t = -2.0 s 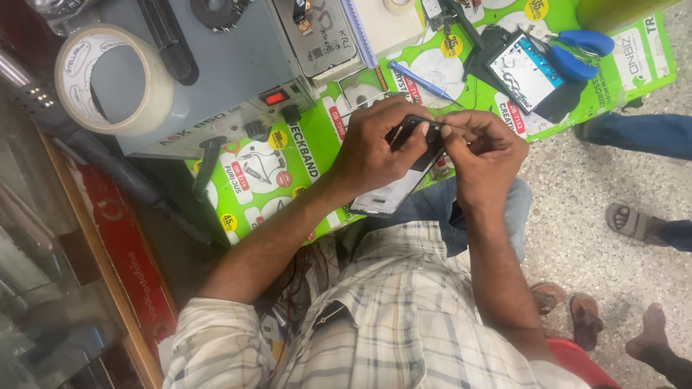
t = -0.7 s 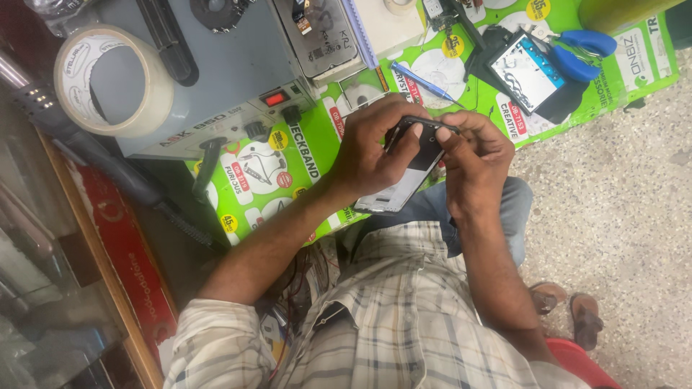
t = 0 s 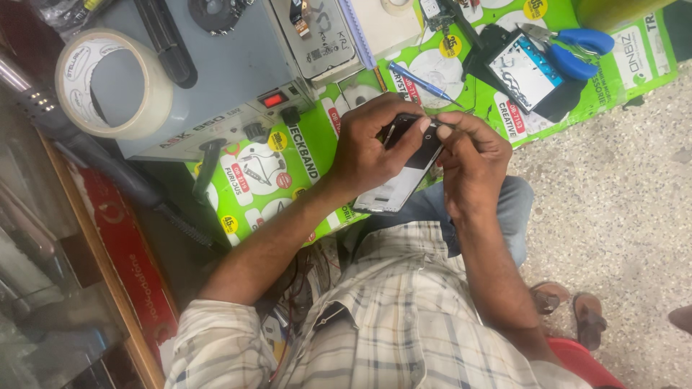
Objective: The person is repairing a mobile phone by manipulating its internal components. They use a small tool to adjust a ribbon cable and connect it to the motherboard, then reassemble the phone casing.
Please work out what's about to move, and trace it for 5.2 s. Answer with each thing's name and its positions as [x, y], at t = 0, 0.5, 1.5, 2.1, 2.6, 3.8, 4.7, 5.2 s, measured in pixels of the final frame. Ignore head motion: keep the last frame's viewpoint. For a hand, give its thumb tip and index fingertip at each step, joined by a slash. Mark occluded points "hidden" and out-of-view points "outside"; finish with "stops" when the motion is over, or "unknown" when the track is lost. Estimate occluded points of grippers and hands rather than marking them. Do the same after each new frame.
left hand: [423, 124]/[419, 115] [421, 122]/[417, 113] [420, 128]/[420, 117] [416, 136]/[414, 126] [411, 136]/[409, 128] [407, 132]/[410, 127] [418, 145]/[425, 121] [420, 147]/[427, 124]
right hand: [446, 131]/[444, 118] [451, 138]/[442, 115] [441, 144]/[444, 116] [435, 153]/[443, 124] [433, 152]/[438, 126] [435, 153]/[441, 126] [437, 141]/[450, 123] [435, 142]/[451, 128]

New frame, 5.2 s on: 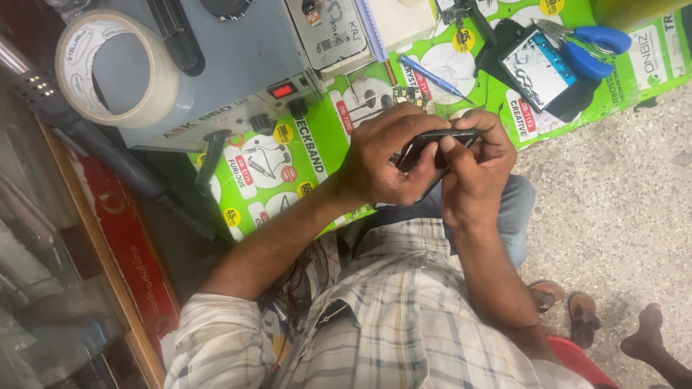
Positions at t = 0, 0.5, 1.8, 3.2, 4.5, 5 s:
left hand: [432, 145]/[441, 121] [430, 145]/[440, 122] [431, 143]/[436, 127] [427, 137]/[436, 120] [432, 125]/[438, 113] [431, 122]/[447, 117]
right hand: [445, 139]/[462, 126] [444, 141]/[460, 124] [436, 141]/[453, 126] [443, 139]/[456, 116] [453, 125]/[470, 121] [458, 118]/[469, 115]

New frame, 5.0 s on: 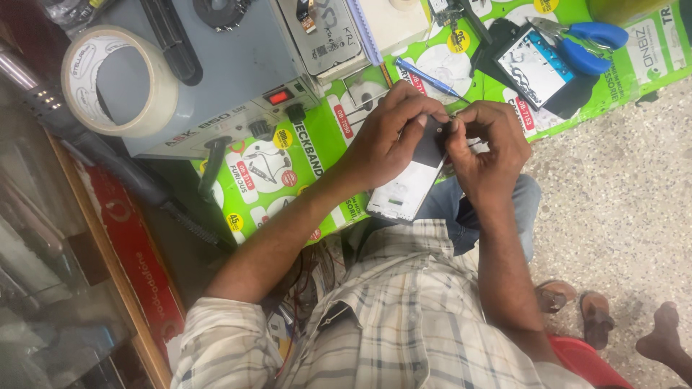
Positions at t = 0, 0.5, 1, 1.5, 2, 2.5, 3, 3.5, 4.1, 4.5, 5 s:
left hand: [425, 122]/[441, 117] [433, 120]/[435, 115] [433, 122]/[433, 118] [436, 126]/[437, 122] [435, 125]/[434, 121] [436, 127]/[435, 122] [434, 134]/[435, 96] stops
right hand: [453, 118]/[464, 115] [452, 121]/[461, 118] [445, 130]/[458, 117] [446, 128]/[456, 124] [486, 117]/[498, 117] [447, 130]/[455, 122] [450, 121]/[459, 114] [450, 121]/[457, 115] [446, 122]/[457, 118] stops

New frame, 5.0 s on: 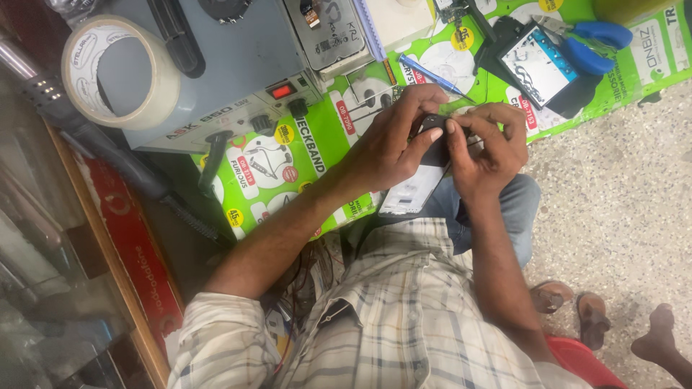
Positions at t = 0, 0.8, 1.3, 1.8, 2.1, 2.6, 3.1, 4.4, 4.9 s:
left hand: [434, 133]/[439, 97] [438, 137]/[439, 102] [431, 129]/[432, 97] [432, 131]/[433, 97] [432, 132]/[433, 98] [433, 131]/[435, 97] [433, 132]/[440, 100] [431, 135]/[436, 102] [429, 134]/[426, 104]

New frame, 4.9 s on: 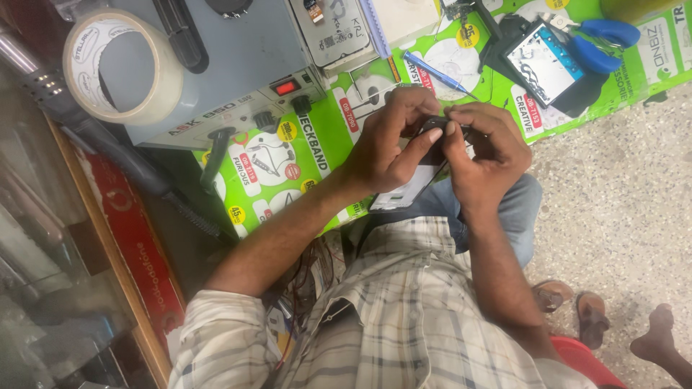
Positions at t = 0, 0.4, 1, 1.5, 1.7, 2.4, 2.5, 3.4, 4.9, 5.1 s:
black and silver smartphone frame: [417, 164] [422, 166] [425, 167] [427, 167] [427, 167] [426, 168] [426, 168] [427, 168] [381, 180] [382, 175]
left hand: [433, 133]/[430, 103] [434, 129]/[431, 116] [436, 131]/[432, 120] [437, 133]/[432, 122] [437, 135]/[431, 122] [434, 139]/[430, 125] [433, 137]/[429, 125] [435, 132]/[424, 122] [423, 132]/[421, 123] [424, 126]/[420, 116]
right hand: [451, 123]/[458, 115] [451, 131]/[461, 118] [449, 137]/[464, 121] [449, 139]/[468, 125] [449, 139]/[468, 123] [448, 141]/[461, 126] [447, 140]/[461, 126] [447, 142]/[455, 124] [433, 138]/[428, 129] [434, 132]/[428, 124]

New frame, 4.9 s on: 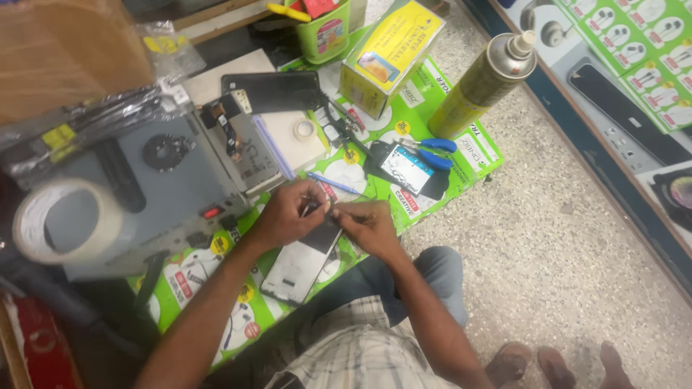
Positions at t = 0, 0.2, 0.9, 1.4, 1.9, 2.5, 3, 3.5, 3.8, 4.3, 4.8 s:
black and silver smartphone frame: [304, 254] [305, 251] [316, 239] [318, 238] [317, 238] [319, 238] [318, 238] [327, 232] stops
left hand: [325, 211]/[323, 205] [326, 206]/[321, 200] [320, 194]/[322, 194] [327, 196]/[322, 198] [323, 201]/[320, 199] [325, 201]/[321, 199] [328, 201]/[320, 198] [326, 203]/[321, 197] [324, 208]/[319, 201] stops
right hand: [337, 214]/[333, 209] [338, 212]/[333, 207] [347, 209]/[340, 200] [348, 207]/[341, 199] [348, 207]/[341, 199] [349, 208]/[342, 200] [349, 208]/[342, 200] [344, 211]/[345, 197] [341, 214]/[344, 202] [345, 216]/[349, 203] [347, 217]/[349, 204]

